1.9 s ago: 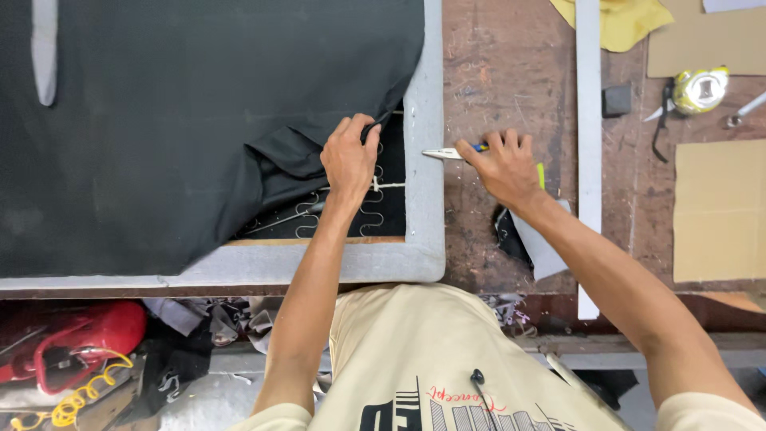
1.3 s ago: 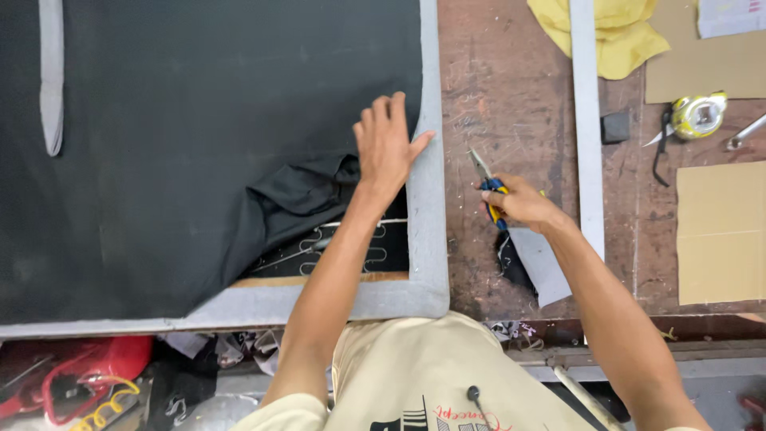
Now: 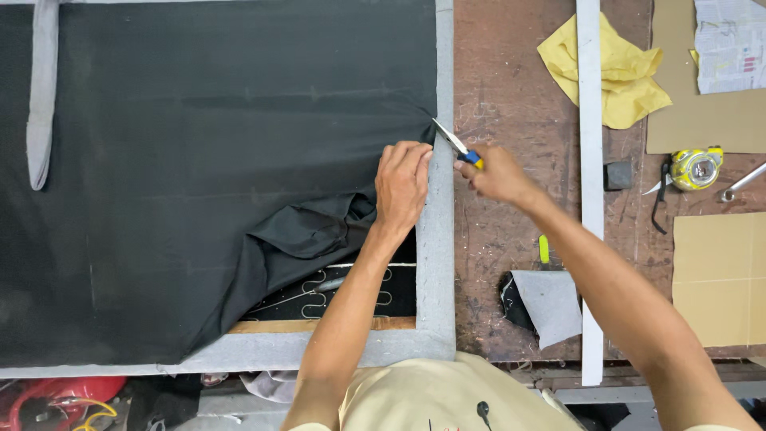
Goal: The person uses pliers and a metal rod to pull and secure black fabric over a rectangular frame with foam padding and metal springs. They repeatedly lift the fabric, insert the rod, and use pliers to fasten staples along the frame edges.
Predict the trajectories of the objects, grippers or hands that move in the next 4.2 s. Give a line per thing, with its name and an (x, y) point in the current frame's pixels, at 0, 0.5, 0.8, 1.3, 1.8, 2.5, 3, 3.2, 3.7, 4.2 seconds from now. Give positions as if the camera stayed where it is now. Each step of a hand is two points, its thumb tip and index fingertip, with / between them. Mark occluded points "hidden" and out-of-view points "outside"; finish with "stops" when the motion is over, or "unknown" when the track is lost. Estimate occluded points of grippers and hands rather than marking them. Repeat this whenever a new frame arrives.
blue and yellow needle-nose pliers: (462, 148) (463, 146) (460, 149) (489, 194) (502, 271) (486, 278) (488, 293) (500, 301) (511, 307) (547, 307)
metal rod with black handle: (317, 289) (317, 289) (317, 289) (317, 289) (317, 289) (292, 323) (406, 270) (476, 209) (487, 204) (487, 201)
large black fabric cover: (186, 174) (181, 175) (184, 174) (177, 191) (146, 205) (147, 242) stops
left hand: (429, 154)/(428, 147) (426, 149)/(427, 144) (425, 150)/(426, 145) (425, 165)/(419, 143) (428, 244)/(428, 234) (326, 330)/(329, 312) (431, 309)/(441, 297) (518, 258)/(522, 238) (540, 251)/(533, 233) (547, 246)/(538, 232)
right hand: (455, 167)/(463, 172) (459, 158)/(461, 166) (451, 164)/(458, 174) (483, 212)/(481, 209) (500, 286)/(493, 280) (479, 292)/(476, 283) (476, 303)/(476, 280) (488, 310)/(488, 286) (497, 316)/(500, 292) (517, 336)/(566, 274)

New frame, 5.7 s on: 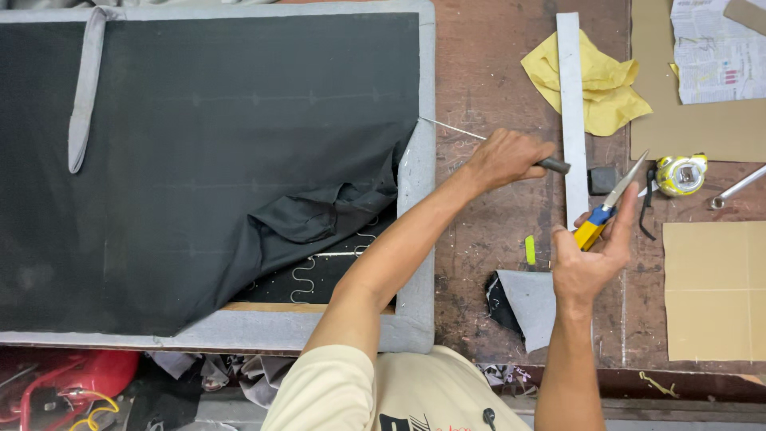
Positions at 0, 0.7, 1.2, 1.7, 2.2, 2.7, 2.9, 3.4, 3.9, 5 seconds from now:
blue and yellow needle-nose pliers: (602, 213) (569, 157) (617, 213) (595, 246) (601, 218) (695, 155) (601, 157) (671, 237) (633, 222) (634, 137)
metal rod with black handle: (500, 145) (504, 127) (482, 142) (510, 126) (506, 119) (500, 107) (503, 112) (492, 141) (502, 106) (498, 96)
left hand: (544, 173)/(536, 156) (545, 146)/(530, 133) (513, 165)/(511, 159) (558, 141)/(547, 132) (565, 125)/(546, 120) (553, 105)/(535, 99) (546, 112)/(535, 106) (519, 161)/(518, 159) (537, 115)/(533, 108) (539, 100)/(534, 98)
right hand: (561, 230)/(632, 190) (554, 190)/(619, 131) (577, 232)/(644, 194) (560, 261)/(617, 227) (563, 234)/(634, 192) (549, 157)/(597, 96) (560, 172)/(623, 114) (621, 244)/(710, 217) (588, 236)/(669, 198) (569, 153)/(676, 116)

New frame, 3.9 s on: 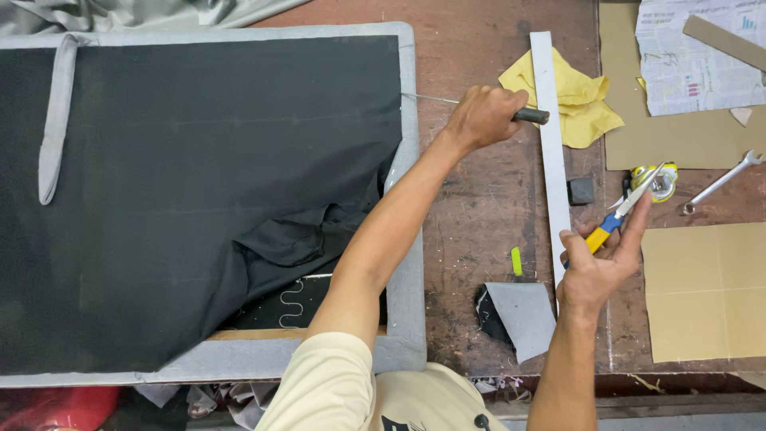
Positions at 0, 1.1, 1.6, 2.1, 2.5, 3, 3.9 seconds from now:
blue and yellow needle-nose pliers: (612, 221) (606, 138) (591, 143) (638, 139) (531, 128) (592, 208) (571, 196)
metal rod with black handle: (479, 107) (473, 98) (468, 100) (472, 99) (469, 100) (481, 120) (485, 90)
left hand: (515, 113)/(512, 107) (514, 100)/(509, 99) (515, 104)/(505, 98) (516, 103)/(508, 99) (513, 110)/(505, 105) (509, 135)/(508, 135) (535, 90)/(519, 89)
right hand: (568, 236)/(646, 196) (544, 155)/(646, 117) (539, 165)/(632, 126) (569, 148)/(641, 113) (518, 157)/(545, 122) (552, 221)/(618, 179) (540, 218)/(600, 165)

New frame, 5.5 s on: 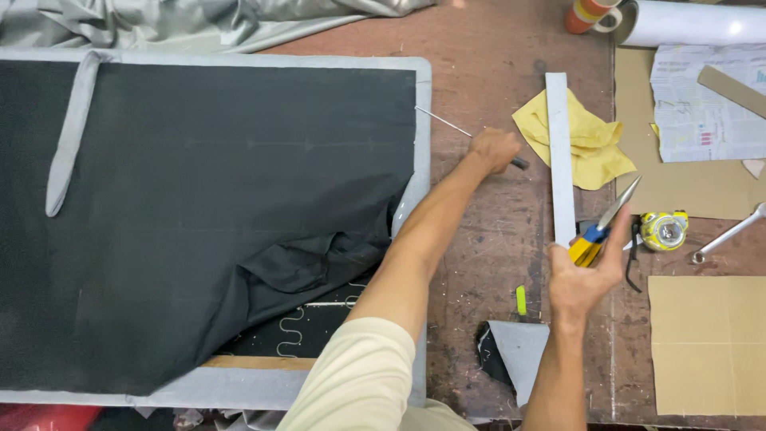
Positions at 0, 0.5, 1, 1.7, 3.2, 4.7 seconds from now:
blue and yellow needle-nose pliers: (597, 232) (557, 255) (542, 259) (536, 254) (604, 206) (449, 106)
metal rod with black handle: (476, 139) (492, 118) (489, 103) (504, 104) (472, 127) (368, 124)
left hand: (505, 155)/(510, 152) (529, 136)/(527, 129) (532, 107)/(529, 100) (546, 106)/(540, 105) (492, 154)/(491, 154) (410, 91)/(402, 72)
right hand: (559, 245)/(630, 208) (530, 272)/(575, 231) (516, 278)/(558, 235) (513, 274)/(552, 229) (560, 226)/(648, 180) (457, 117)/(447, 103)

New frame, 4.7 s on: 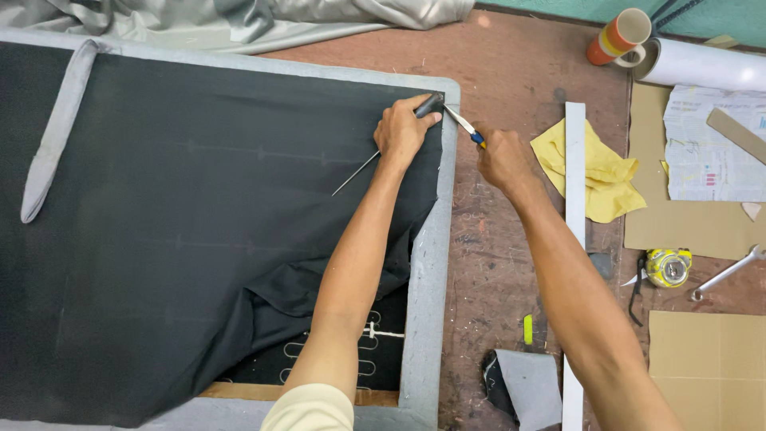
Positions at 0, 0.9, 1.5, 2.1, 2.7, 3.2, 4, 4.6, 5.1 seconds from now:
blue and yellow needle-nose pliers: (475, 135) (481, 155) (471, 230) (474, 280) (474, 276) (469, 276) (464, 206) (472, 227) (466, 181)
metal rod with black handle: (390, 144) (386, 139) (394, 147) (389, 176) (404, 174) (371, 215) (366, 209) (371, 203) (377, 164)
large black fabric cover: (174, 239) (174, 239) (159, 232) (182, 253) (181, 260) (172, 255) (181, 241) (196, 242) (177, 249)
left hand: (439, 116)/(432, 95) (439, 126)/(431, 85) (436, 125)/(425, 124) (431, 156)/(420, 149) (441, 172)/(433, 163) (414, 199)/(405, 194) (400, 192)/(388, 188) (402, 188)/(392, 186) (413, 146)/(402, 146)
right hand: (483, 147)/(473, 132) (484, 169)/(481, 151) (470, 240)/(469, 227) (464, 287)/(467, 277) (464, 283)/(465, 274) (459, 281)/(462, 270) (475, 218)/(463, 204) (459, 227)/(458, 219) (467, 193)/(466, 173)

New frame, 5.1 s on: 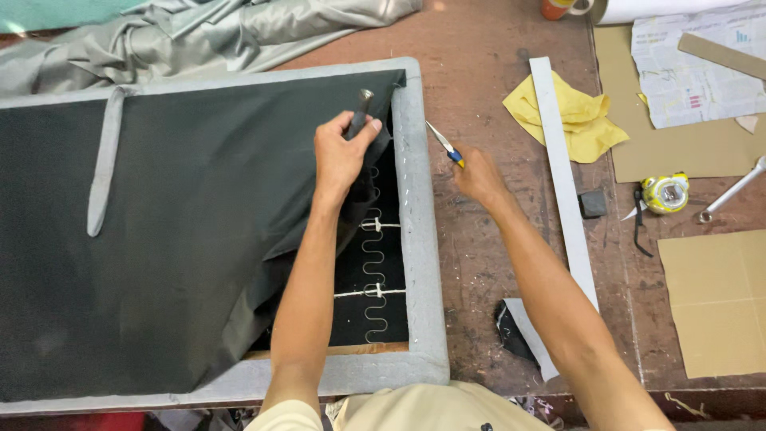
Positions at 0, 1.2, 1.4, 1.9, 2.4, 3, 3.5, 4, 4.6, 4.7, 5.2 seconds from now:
blue and yellow needle-nose pliers: (451, 152) (433, 88) (433, 93) (459, 185) (438, 352) (389, 387) (389, 398) (305, 397) (266, 386) (247, 398) (241, 422)
metal rod with black handle: (348, 144) (373, 180) (374, 186) (232, 142) (214, 247) (238, 416) outside (140, 385) (126, 400) (137, 393) (155, 426)
large black fabric cover: (191, 233) (213, 201) (211, 210) (142, 270) (112, 305) (77, 339) (77, 339) (24, 382) (52, 378) stops
left hand: (376, 122)/(369, 124) (406, 154)/(398, 155) (408, 159)/(400, 161) (275, 126)/(262, 120) (249, 215)/(239, 213) (284, 388)/(270, 380) (174, 390)/(148, 397) (173, 369)/(153, 372) (145, 374)/(145, 378) (159, 383)/(157, 382) (189, 408)/(191, 403)
right hand: (453, 163)/(450, 144) (427, 102)/(431, 90) (429, 106)/(434, 98) (447, 196)/(450, 185) (431, 361)/(428, 348) (398, 397)/(390, 387) (390, 413)/(387, 398) (300, 430)/(299, 381) (255, 407)/(261, 367) (246, 424)/(241, 385) outside/(237, 427)

